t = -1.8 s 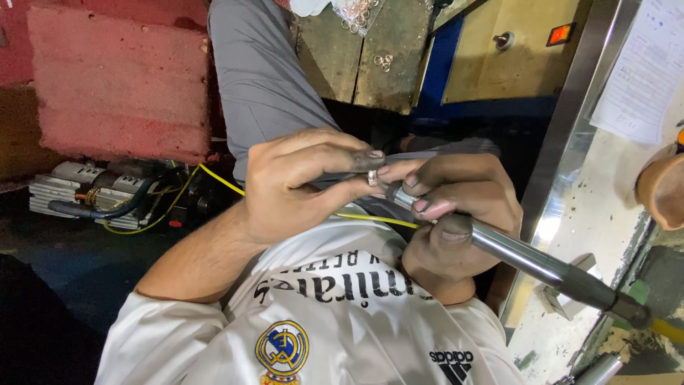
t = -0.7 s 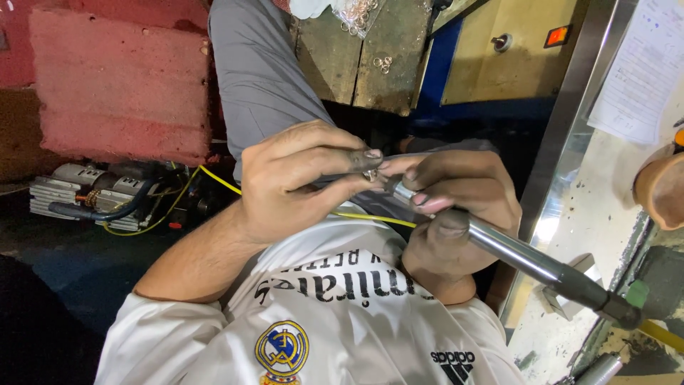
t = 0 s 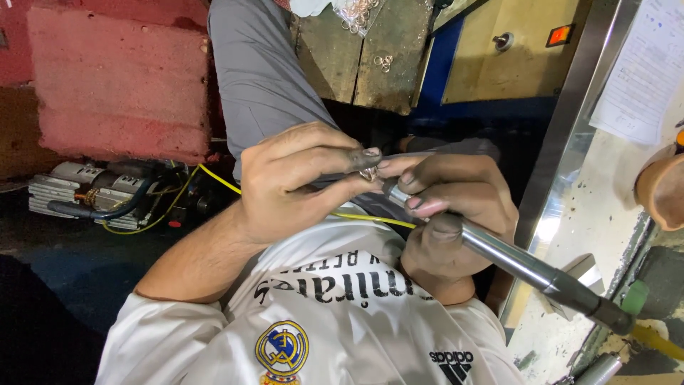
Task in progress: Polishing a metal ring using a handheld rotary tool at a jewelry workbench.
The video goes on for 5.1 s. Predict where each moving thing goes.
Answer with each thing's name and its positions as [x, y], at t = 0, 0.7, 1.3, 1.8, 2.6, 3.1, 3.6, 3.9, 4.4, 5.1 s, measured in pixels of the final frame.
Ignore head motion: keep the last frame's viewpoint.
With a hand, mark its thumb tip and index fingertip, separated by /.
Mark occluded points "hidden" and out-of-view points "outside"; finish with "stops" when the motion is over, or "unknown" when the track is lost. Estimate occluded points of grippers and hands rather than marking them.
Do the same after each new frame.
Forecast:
handheld rotary tool: [506, 255] [508, 250] [510, 255] [525, 250] [523, 239] [524, 258] [521, 257] stops
left hand: [379, 186]/[361, 167] [383, 189]/[362, 166] [385, 192]/[363, 167] [385, 195]/[368, 163] [384, 192]/[376, 157] [384, 193]/[369, 170] [382, 192]/[362, 171] [382, 191]/[359, 175] [383, 190]/[365, 171] [383, 189]/[367, 168]
right hand: [452, 228]/[419, 200] [457, 223]/[424, 194] [456, 228]/[424, 198] [499, 230]/[471, 195] [461, 217]/[462, 189] [422, 240]/[442, 202] [424, 224]/[443, 204] [443, 218]/[440, 205] [442, 227]/[437, 204] [456, 230]/[424, 206]

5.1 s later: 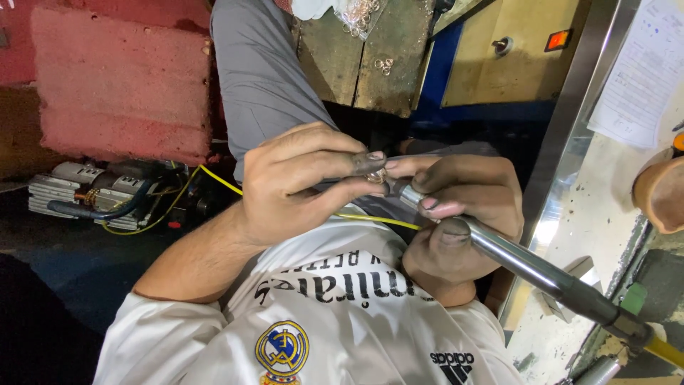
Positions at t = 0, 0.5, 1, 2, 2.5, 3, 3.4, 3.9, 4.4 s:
left hand: [383, 190]/[368, 169] [381, 190]/[368, 173] [379, 188]/[367, 173] [381, 187]/[371, 170] [378, 184]/[374, 171] stops
right hand: [456, 230]/[424, 207] [455, 232]/[432, 203] [459, 233]/[430, 203] [462, 233]/[422, 206] [459, 228]/[424, 205] [462, 228]/[430, 201] [461, 227]/[431, 202] [413, 245]/[431, 203] [426, 228]/[432, 206]

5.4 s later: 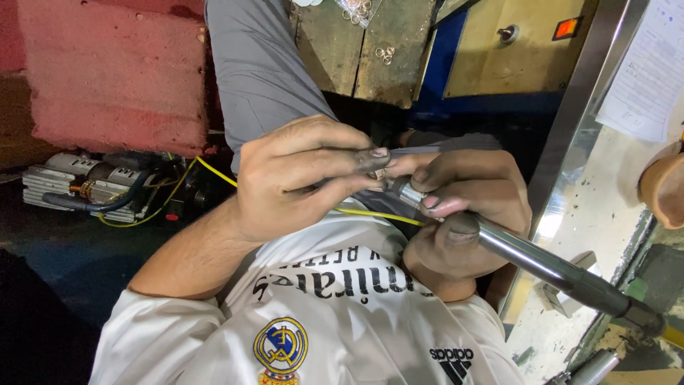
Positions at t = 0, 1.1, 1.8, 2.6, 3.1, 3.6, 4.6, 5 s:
right hand: [409, 249]/[436, 201] [467, 228]/[434, 200] [462, 226]/[426, 201] [457, 225]/[432, 200] [463, 221]/[431, 198] [468, 222]/[435, 195] [463, 231]/[437, 201] [453, 232]/[425, 200]

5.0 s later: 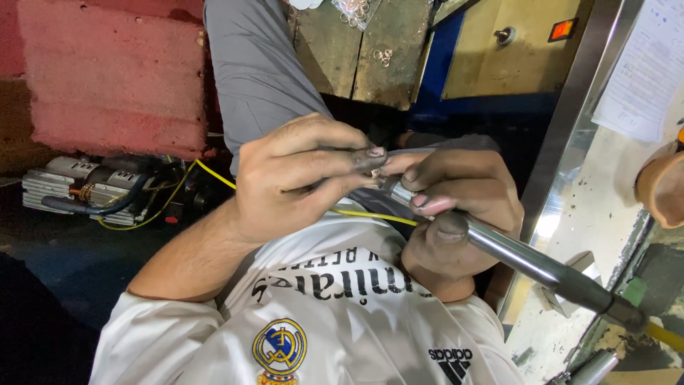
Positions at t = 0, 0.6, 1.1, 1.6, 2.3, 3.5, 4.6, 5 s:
left hand: [371, 175]/[365, 167] [372, 174]/[371, 165] [373, 177]/[368, 168] [376, 182]/[367, 167] [379, 188]/[367, 168] [374, 179]/[365, 167] [370, 174]/[364, 167] [369, 170]/[364, 169]
right hand: [447, 232]/[421, 201] [455, 228]/[422, 199] [464, 226]/[424, 199] [466, 228]/[431, 198] [456, 221]/[434, 201] [459, 228]/[430, 203] [454, 228]/[425, 201] [462, 227]/[426, 201]

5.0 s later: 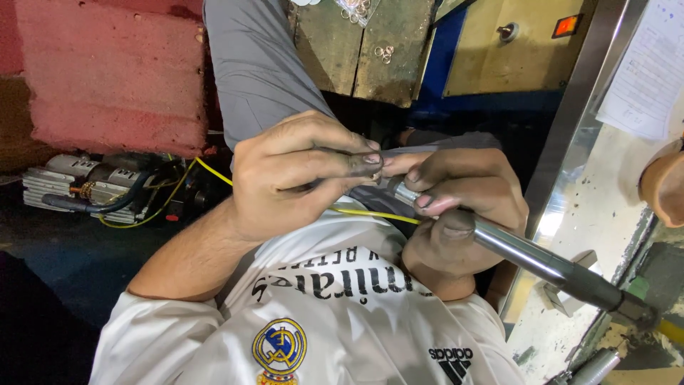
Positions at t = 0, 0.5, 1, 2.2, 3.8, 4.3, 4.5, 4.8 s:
small metal ring: [375, 175] [376, 176] [373, 177] [369, 173] [367, 182] [378, 188] [384, 189] [384, 191]
handheld rotary tool: [516, 249] [522, 253] [523, 253] [521, 248] [505, 227] [481, 211] [481, 212] [518, 222]
left hand: [368, 169]/[363, 168] [374, 176]/[365, 168] [373, 182]/[357, 169] [382, 191]/[363, 166] [380, 196]/[370, 166] [390, 200]/[377, 171] [392, 202]/[382, 173] [392, 212]/[378, 174]
right hand: [463, 228]/[427, 201] [452, 219]/[427, 202] [449, 227]/[437, 203] [467, 215]/[433, 197] [493, 215]/[490, 189] [431, 198]/[418, 180] [473, 227]/[461, 217] [488, 206]/[512, 186]

